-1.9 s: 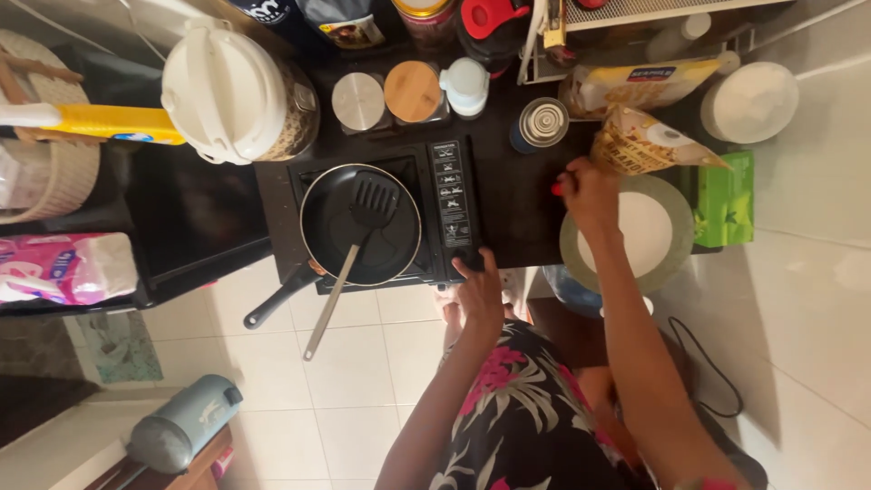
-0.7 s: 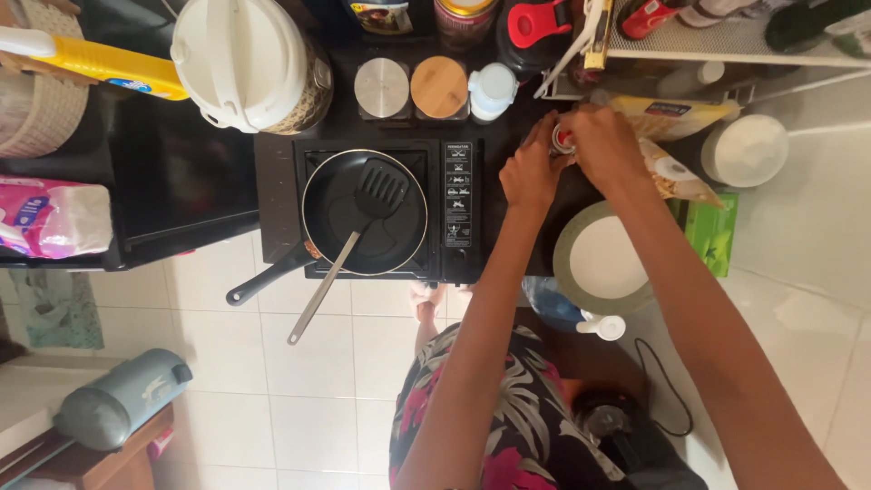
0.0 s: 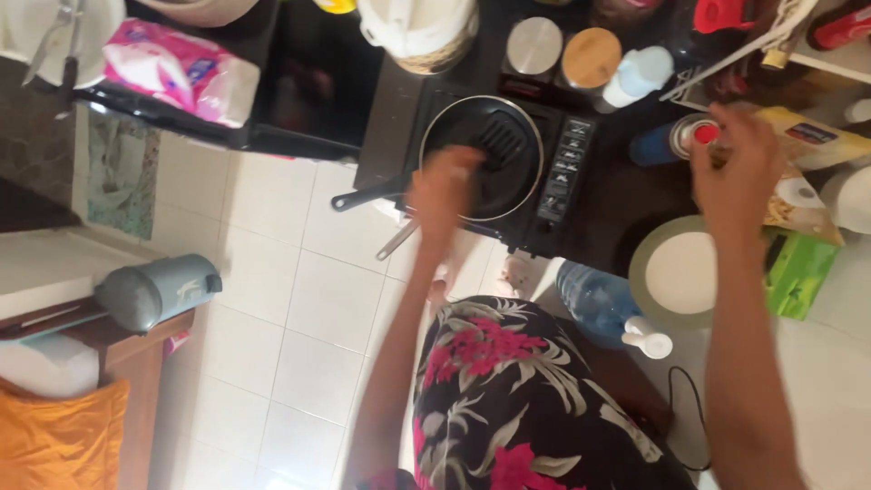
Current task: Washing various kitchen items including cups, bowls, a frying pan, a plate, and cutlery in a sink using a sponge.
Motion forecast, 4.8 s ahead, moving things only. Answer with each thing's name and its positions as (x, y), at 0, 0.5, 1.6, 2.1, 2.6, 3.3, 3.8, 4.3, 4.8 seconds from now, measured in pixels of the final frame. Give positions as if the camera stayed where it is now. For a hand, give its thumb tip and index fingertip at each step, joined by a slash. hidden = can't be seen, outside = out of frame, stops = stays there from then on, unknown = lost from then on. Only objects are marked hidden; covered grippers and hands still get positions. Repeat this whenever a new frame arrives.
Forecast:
black frying pan: (482, 158) (482, 158) (216, 439) (39, 360) outside outside outside outside outside
black slotted spatula with metal handle: (483, 163) (483, 163) (265, 437) (93, 360) outside outside outside outside outside
left hand: (463, 166)/(475, 157) (434, 250)/(428, 246) (349, 430)/(366, 443) (190, 402)/(225, 409) outside/(2, 332) outside outside outside outside
right hand: (684, 152)/(702, 122) (574, 307)/(575, 292) (398, 420)/(394, 407) (215, 351)/(226, 344) outside outside outside outside outside

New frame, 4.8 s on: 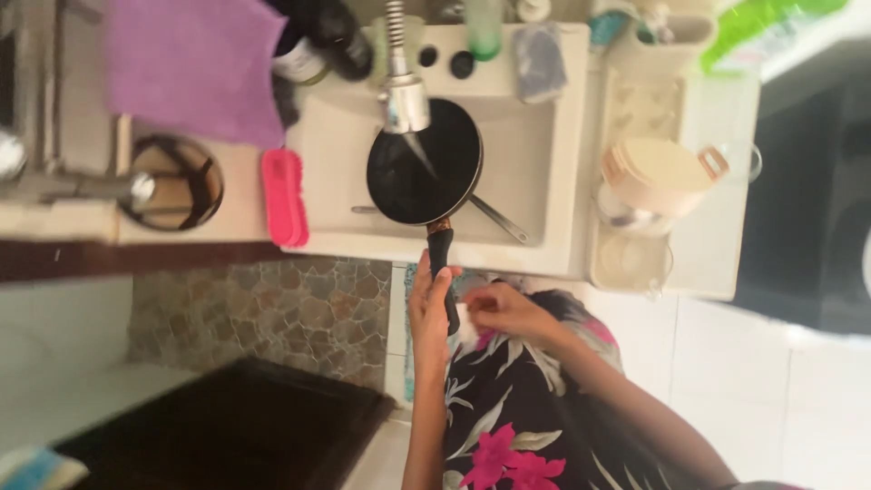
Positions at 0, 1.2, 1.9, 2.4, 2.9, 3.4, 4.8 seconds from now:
black frying pan: (425, 163) (391, 191) (368, 183) (368, 185) (382, 170) (388, 169) (420, 179)
blue-grey sponge: (539, 61) (436, 163) (386, 146) (413, 154) (428, 191) (360, 144) (453, 149)
left hand: (445, 274)/(430, 254) (427, 287)/(430, 295) (414, 279)/(407, 283) (413, 279)/(405, 285) (417, 268)/(410, 274) (434, 268)/(424, 274) (444, 268)/(447, 280)
right hand: (473, 317)/(461, 305) (447, 175)/(460, 141) (384, 164)/(389, 134) (422, 181)/(432, 152) (445, 206)/(430, 195) (369, 162)/(378, 128) (463, 158)/(461, 132)

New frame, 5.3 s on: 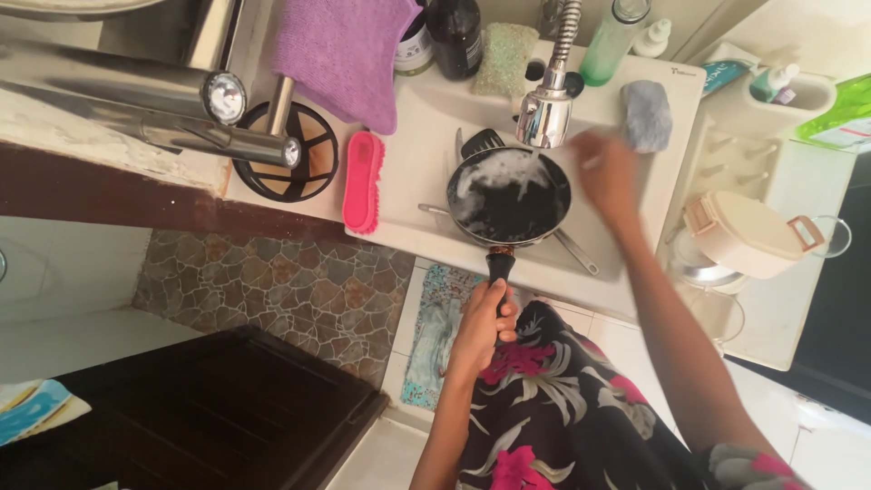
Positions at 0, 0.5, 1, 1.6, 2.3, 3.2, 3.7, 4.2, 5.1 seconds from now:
black frying pan: (509, 197) (486, 180) (497, 166) (542, 168) (556, 198) (566, 205) (572, 194) (536, 159) (577, 184)
left hand: (500, 283)/(506, 292) (519, 257)/(525, 265) (525, 240)/(552, 247) (460, 263)/(494, 288) (421, 289)/(453, 302) (410, 299)/(440, 306) (406, 302)/(435, 308) (405, 301)/(434, 307) (423, 295)/(448, 302)
right hand: (581, 152)/(576, 145) (527, 191)/(544, 210) (530, 220)/(537, 229) (595, 236)/(609, 211) (611, 305)/(632, 277) (607, 321)/(623, 294) (610, 314)/(628, 291) (571, 281)/(562, 275) (644, 295)/(658, 272)

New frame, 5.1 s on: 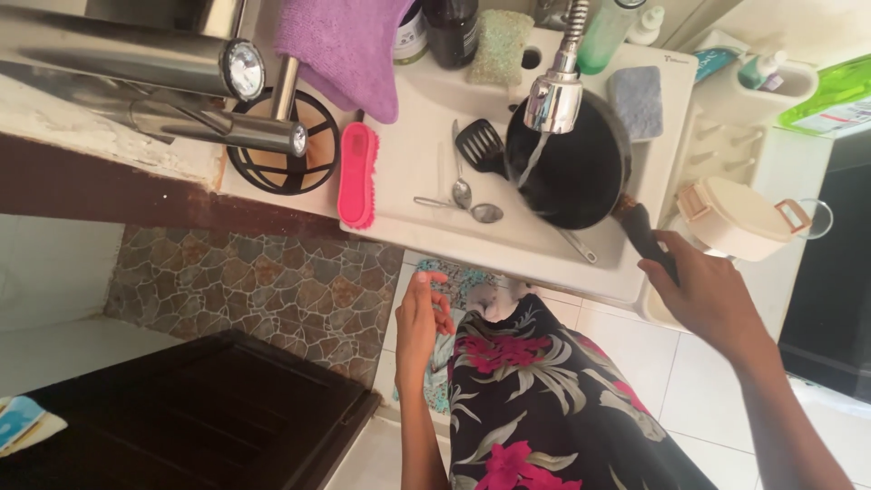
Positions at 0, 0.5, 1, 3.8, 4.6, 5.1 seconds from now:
black frying pan: (568, 159) (593, 142) (519, 189) outside hidden hidden
black slotted spatula with metal handle: (506, 169) (506, 169) (506, 169) (506, 169) (506, 169) (593, 172)
blue-grey sponge: (636, 102) (636, 102) (636, 102) (636, 102) (647, 69) (557, 148)
left hand: (419, 275)/(445, 282) (428, 266)/(453, 272) (419, 266)/(444, 272) (493, 228)/(505, 230) (569, 188)/(531, 195) (564, 233)/(573, 231)
right hand: (644, 266)/(656, 242) (679, 249)/(688, 232) (636, 250)/(612, 268) unknown

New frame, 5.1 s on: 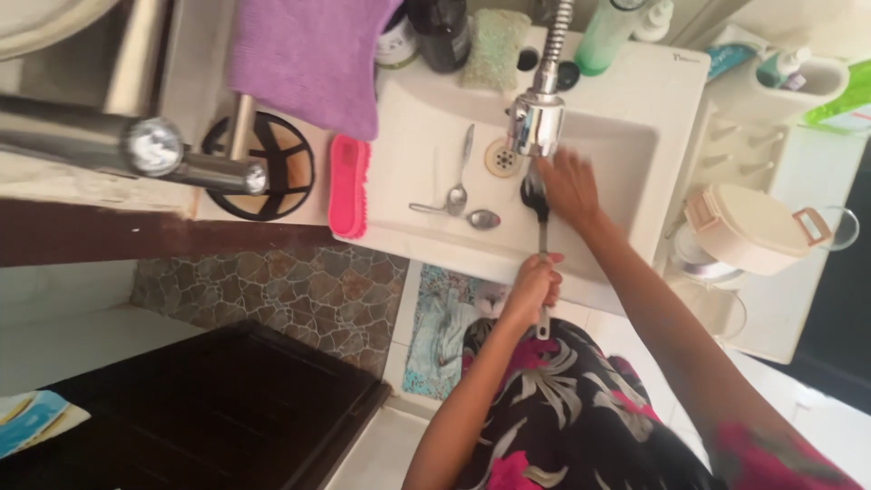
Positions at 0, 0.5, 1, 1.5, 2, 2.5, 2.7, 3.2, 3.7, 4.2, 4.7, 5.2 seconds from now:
black slotted spatula with metal handle: (543, 234) (537, 228) (527, 235) (535, 230) (519, 228) (502, 211) (505, 214) (491, 229) (478, 227) (492, 179) (482, 244) (557, 201)
blue-grey sponge: (543, 170) (527, 176) (516, 189) (526, 182) (511, 179) (478, 214) (630, 90) (652, 70) stops
left hand: (547, 259)/(557, 256) (538, 259)/(549, 264) (534, 265)/(542, 265) (507, 278)/(503, 256) (505, 273)/(498, 243) (493, 256)/(487, 243) (491, 243)/(483, 231) (478, 265)/(470, 249) (467, 256)/(457, 245) (465, 190)/(467, 202) (463, 270)/(463, 282) (518, 217)/(512, 238)
right hand: (549, 182)/(539, 159) (533, 179)/(528, 171) (525, 209)/(517, 200) (529, 191)/(528, 175) (519, 192)/(517, 169) (502, 220)/(495, 193) (610, 117)/(616, 88) (493, 146)/(493, 134) (505, 151)/(509, 141) (594, 120)/(604, 96) (504, 159)/(504, 141) (628, 121)/(625, 120)

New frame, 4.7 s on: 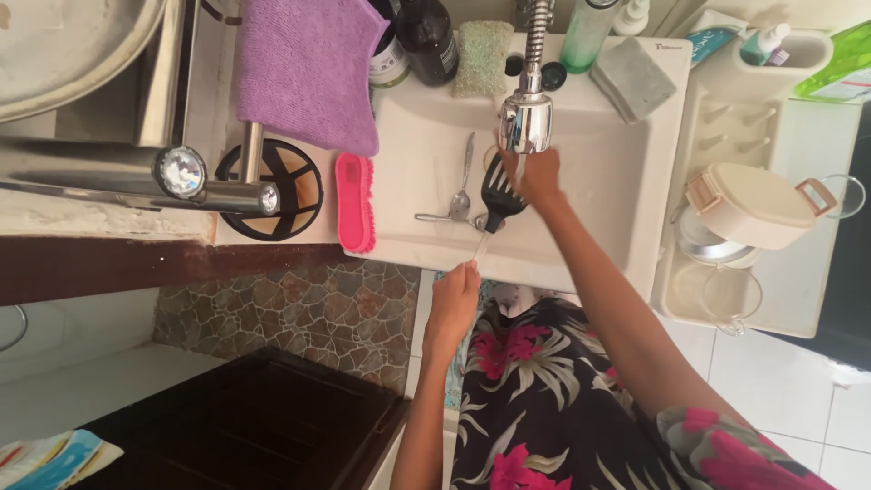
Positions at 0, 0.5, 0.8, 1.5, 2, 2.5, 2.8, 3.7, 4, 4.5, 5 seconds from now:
black slotted spatula with metal handle: (487, 234) (551, 185) (598, 141) outside hidden hidden hidden hidden hidden hidden hidden
metal spoon: (464, 184) (464, 184) (464, 184) (464, 184) (464, 184) (464, 184) (464, 184) (464, 184) (496, 179) (509, 180) (488, 171)
metal spoon: (455, 219) (455, 219) (455, 219) (455, 219) (455, 219) (455, 219) (455, 219) (483, 210) (472, 194) (512, 183) (492, 172)
left hand: (472, 263)/(473, 275) (521, 206)/(518, 228) (567, 158)/(578, 163) (528, 196)/(530, 174) unknown
right hand: (508, 153)/(507, 136) (623, 104)/(621, 103) (644, 99)/(637, 71) unknown

